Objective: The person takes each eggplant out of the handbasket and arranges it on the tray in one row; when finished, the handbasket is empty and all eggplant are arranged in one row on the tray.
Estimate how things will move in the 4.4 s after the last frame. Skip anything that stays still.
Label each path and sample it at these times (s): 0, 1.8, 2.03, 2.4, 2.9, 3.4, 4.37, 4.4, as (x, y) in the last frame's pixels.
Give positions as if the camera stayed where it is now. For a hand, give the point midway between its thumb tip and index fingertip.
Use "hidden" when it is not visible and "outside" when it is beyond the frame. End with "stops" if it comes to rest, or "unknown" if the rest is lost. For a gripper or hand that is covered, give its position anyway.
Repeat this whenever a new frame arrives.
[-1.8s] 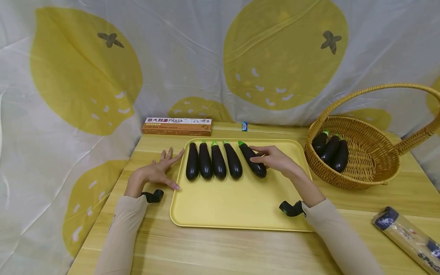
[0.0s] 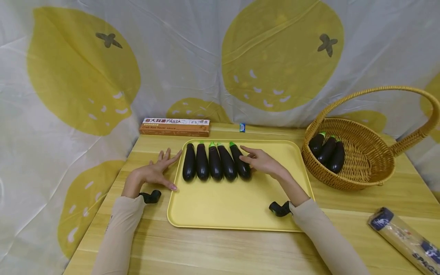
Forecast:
dark purple eggplant: (337, 157) (337, 157) (338, 157) (338, 157) (345, 158) (344, 157) (301, 169) (296, 169)
right hand: (237, 151) (342, 150) (338, 151) (339, 151) (345, 150) (343, 149) (295, 162) (289, 161)

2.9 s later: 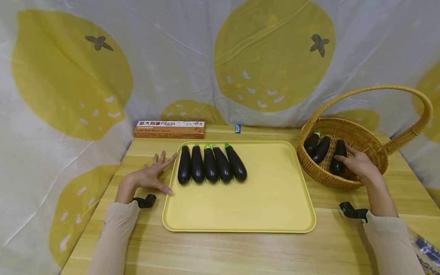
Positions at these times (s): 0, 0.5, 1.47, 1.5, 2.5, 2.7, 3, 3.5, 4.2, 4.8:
dark purple eggplant: (339, 157) (339, 157) (296, 169) (291, 169) (246, 164) stops
right hand: (340, 149) (338, 148) (290, 162) (284, 162) (239, 159) (241, 159) (239, 158) (271, 150) (325, 147) (320, 144)

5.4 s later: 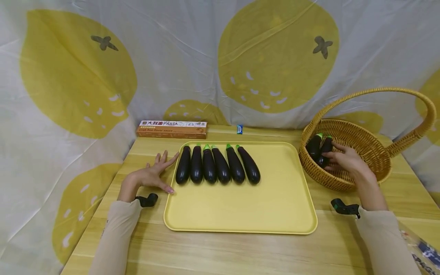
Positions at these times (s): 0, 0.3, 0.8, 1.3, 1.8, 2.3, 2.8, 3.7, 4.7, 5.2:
dark purple eggplant: (325, 151) (336, 157) (337, 157) (344, 156) (329, 167) (276, 166) (262, 164) stops
dark purple eggplant: (313, 147) (313, 147) (313, 147) (313, 147) (313, 147) (313, 147) (313, 147) (313, 147) (313, 147) (329, 153)
right hand: (326, 147) (336, 150) (335, 150) (342, 148) (326, 159) (269, 162) (255, 160) (256, 157) (329, 145) (324, 146)

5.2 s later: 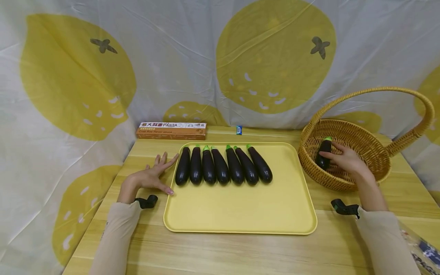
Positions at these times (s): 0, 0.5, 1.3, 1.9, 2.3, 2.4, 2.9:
dark purple eggplant: (324, 154) (333, 157) (337, 160) (339, 160) (328, 172) (315, 173) hidden
right hand: (324, 146) (332, 150) (335, 152) (337, 152) (324, 161) (313, 163) unknown

